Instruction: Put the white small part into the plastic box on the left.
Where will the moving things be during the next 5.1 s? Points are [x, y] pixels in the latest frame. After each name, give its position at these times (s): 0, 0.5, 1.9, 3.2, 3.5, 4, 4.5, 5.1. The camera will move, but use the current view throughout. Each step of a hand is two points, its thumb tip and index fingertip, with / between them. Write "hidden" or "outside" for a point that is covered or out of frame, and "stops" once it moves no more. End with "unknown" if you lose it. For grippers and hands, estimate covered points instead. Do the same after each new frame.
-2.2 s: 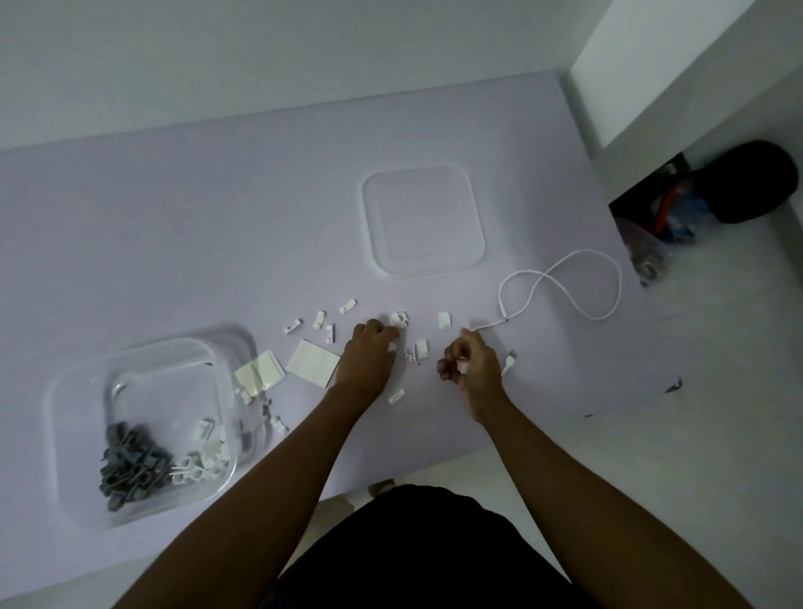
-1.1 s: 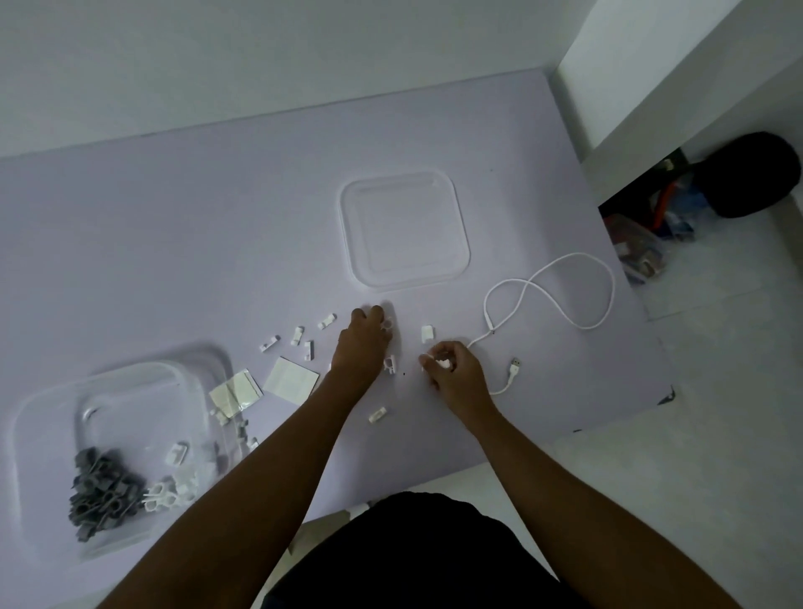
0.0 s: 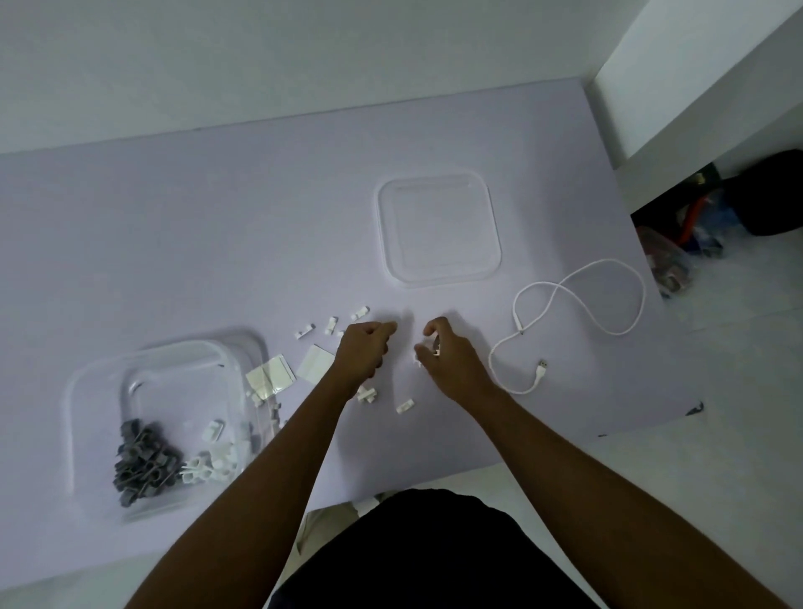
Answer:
cream square adhesive pad: [270, 377] [270, 377] [270, 377] hidden hidden [251, 385] [295, 383] [295, 383]
wide white clip: [434, 348] [415, 361] [152, 438] hidden hidden hidden hidden hidden
left hand: [389, 323]/[385, 346] [314, 336]/[293, 366] [74, 437]/[59, 416] [96, 413]/[71, 394] [237, 402]/[244, 386] [286, 421]/[272, 386] [321, 437]/[313, 399] [320, 426]/[306, 412]
right hand: [418, 348]/[426, 338] [410, 365]/[418, 360] [149, 435]/[166, 446] [209, 422]/[199, 411] [304, 433]/[298, 411] [350, 422]/[346, 414] [376, 390]/[364, 387] [405, 380]/[410, 388]

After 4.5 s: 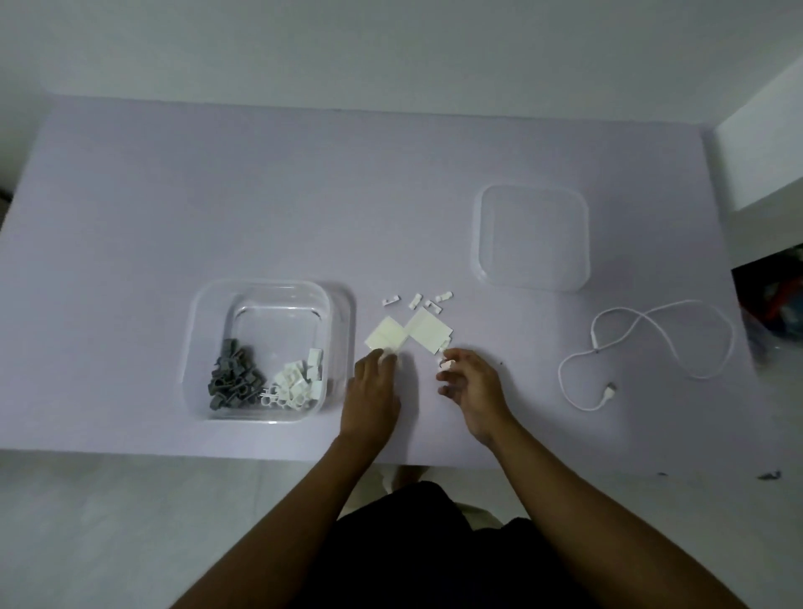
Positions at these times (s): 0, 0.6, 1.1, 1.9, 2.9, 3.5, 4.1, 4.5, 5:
bunch of small white clips: [445, 363] [445, 363] [445, 363] [445, 363] [441, 367] [449, 369] [454, 368] [477, 349] hidden
left hand: [391, 397]/[391, 361] [392, 386]/[381, 371] [403, 385]/[401, 384] [398, 366]/[402, 383] [385, 370]/[383, 377] [398, 310]/[391, 333] [402, 296]/[391, 300] [401, 300]/[397, 305] [413, 299]/[405, 304]
right hand: [452, 366]/[442, 360] [480, 364]/[482, 373] [458, 393]/[465, 384] [460, 363]/[464, 375] [431, 374]/[443, 364] [447, 371]/[452, 370] [452, 368]/[455, 359] [478, 340]/[477, 343] [470, 329]/[459, 342]

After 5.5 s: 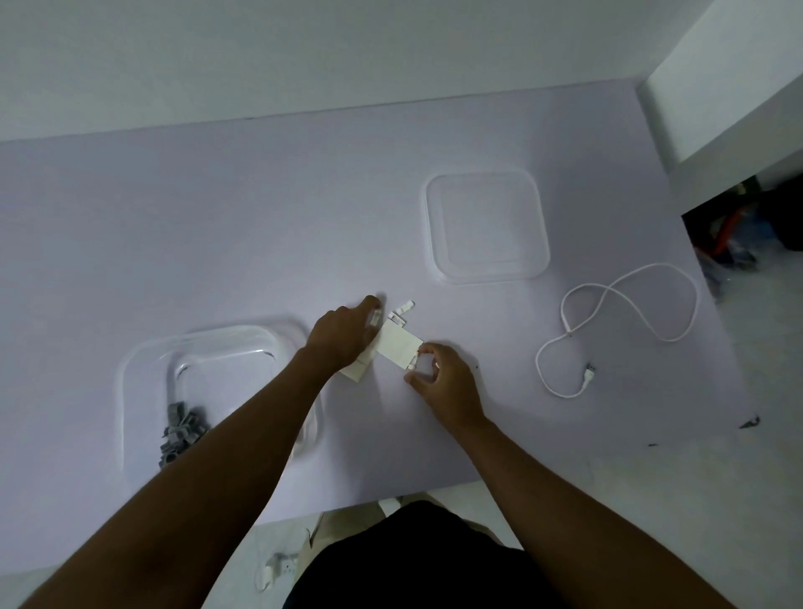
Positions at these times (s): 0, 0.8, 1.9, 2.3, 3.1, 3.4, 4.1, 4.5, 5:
small white clip: [375, 316] [349, 335] hidden hidden hidden hidden hidden hidden hidden
small white clip: [404, 306] [404, 306] [450, 294] hidden hidden hidden hidden hidden hidden
small white clip: [397, 319] [397, 319] [396, 313] [249, 337] [207, 371] [198, 366] hidden hidden hidden
bunch of small white clips: hidden [439, 315] [452, 320] [360, 310] [255, 396] [251, 390] [189, 379] stops
left hand: [376, 319]/[370, 301] [360, 329]/[363, 327] [409, 309]/[393, 303] [265, 331]/[248, 321] [186, 365]/[181, 364] [168, 371]/[175, 364] [107, 355]/[135, 377] [194, 301]/[190, 295] [358, 367]/[350, 327]
right hand: [406, 374]/[420, 355] [420, 308]/[419, 317] [449, 294]/[443, 299] [356, 287]/[343, 295] [231, 374]/[220, 389] [234, 368]/[220, 379] [193, 349]/[180, 365] [275, 313]/[264, 313] [400, 371]/[408, 354]

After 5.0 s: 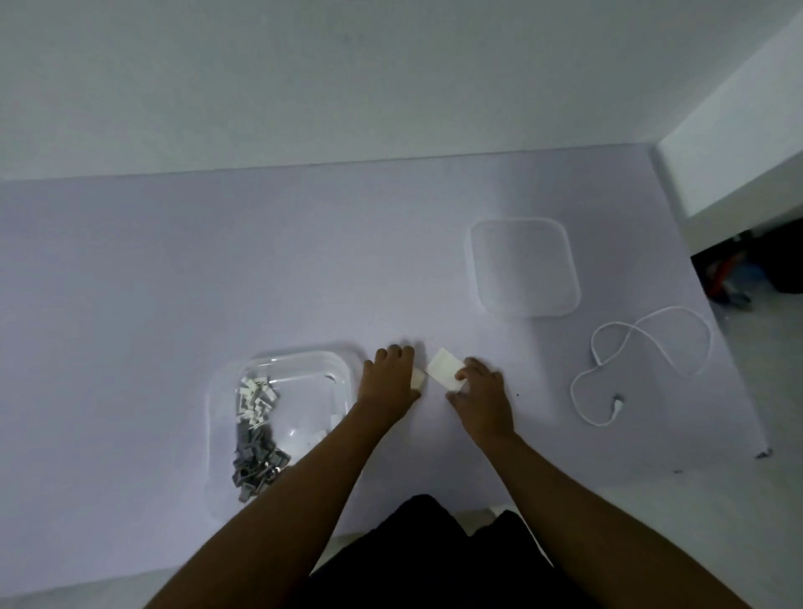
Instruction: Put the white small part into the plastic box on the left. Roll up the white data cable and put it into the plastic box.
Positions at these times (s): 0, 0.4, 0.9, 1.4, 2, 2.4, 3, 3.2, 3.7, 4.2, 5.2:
white data cable: [632, 331] [632, 331] [632, 331] [632, 331] [632, 331] [632, 331] [632, 331] [632, 331] [632, 331] [671, 349] outside
cream square adhesive pad: [447, 369] [454, 367] [459, 380] [436, 365] [310, 382] [330, 394] [329, 391] [329, 391] [329, 391] [329, 391] hidden
cream square adhesive pad: [415, 378] [419, 379] [411, 360] [403, 341] [284, 391] [296, 388] [296, 394] [296, 396] [296, 396] [296, 396] hidden
left hand: [416, 392]/[408, 355] [409, 395]/[406, 355] [402, 379]/[408, 348] [392, 345]/[385, 357] [277, 395]/[277, 410] [286, 396]/[288, 404] [315, 366]/[311, 352] [413, 354]/[411, 346] [569, 398]/[583, 388] [629, 352]/[633, 359] unknown
right hand: [451, 397]/[458, 382] [451, 391]/[468, 369] [458, 401]/[467, 396] [444, 365]/[439, 371] [332, 383]/[330, 390] [346, 376]/[340, 381] [398, 360]/[390, 352] [481, 381]/[474, 374] [609, 431]/[600, 420] [691, 353]/[677, 375] unknown

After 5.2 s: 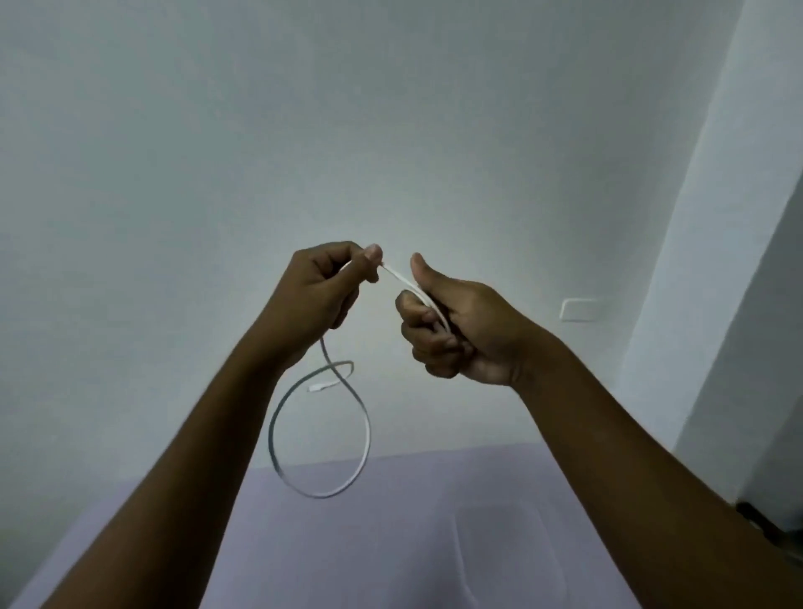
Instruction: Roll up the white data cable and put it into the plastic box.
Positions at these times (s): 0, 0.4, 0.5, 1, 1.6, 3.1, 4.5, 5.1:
white data cable: [341, 367] [289, 344] [269, 321] [244, 239] [207, 312] [222, 375] outside outside
left hand: [375, 252]/[370, 293] [277, 324]/[250, 361] [243, 323]/[219, 356] [197, 312]/[194, 340] [91, 252]/[103, 292] [160, 366]/[180, 354] outside outside
right hand: [408, 251]/[426, 310] [297, 212]/[311, 258] [258, 271]/[294, 311] [236, 172]/[216, 216] [166, 263]/[197, 325] [186, 371]/[218, 368] outside outside

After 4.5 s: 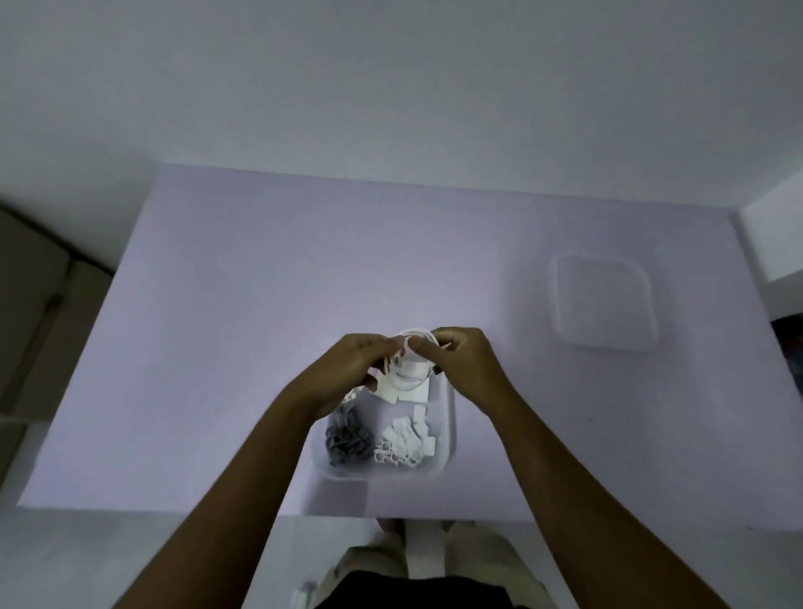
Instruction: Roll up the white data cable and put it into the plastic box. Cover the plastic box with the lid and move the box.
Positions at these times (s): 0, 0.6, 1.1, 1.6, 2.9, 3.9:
clear plastic box: [384, 417] [384, 417] [384, 417] [384, 417] [384, 417] [438, 385]
clear plastic lid: [604, 303] [604, 303] [604, 303] [604, 303] [416, 387] [442, 382]
white data cable: [412, 359] [384, 399] [383, 398] [381, 398] [381, 398] [434, 385]
cream square adhesive pad: [415, 387] [415, 387] [415, 387] [415, 387] [415, 387] [466, 365]
cream square adhesive pad: [388, 389] [388, 389] [388, 389] [388, 389] [388, 389] [440, 360]
bunch of small white clips: hidden [350, 373] [350, 373] [350, 373] hidden [404, 355]
left hand: [400, 342]/[401, 366] [370, 384]/[362, 383] [444, 328]/[438, 325] [570, 294]/[547, 289] [364, 357]/[348, 354] [399, 353]/[381, 357]
right hand: [412, 340]/[423, 357] [399, 396]/[407, 398] [478, 340]/[475, 339] [635, 309]/[638, 302] [465, 373]/[470, 383] [496, 363]/[497, 381]

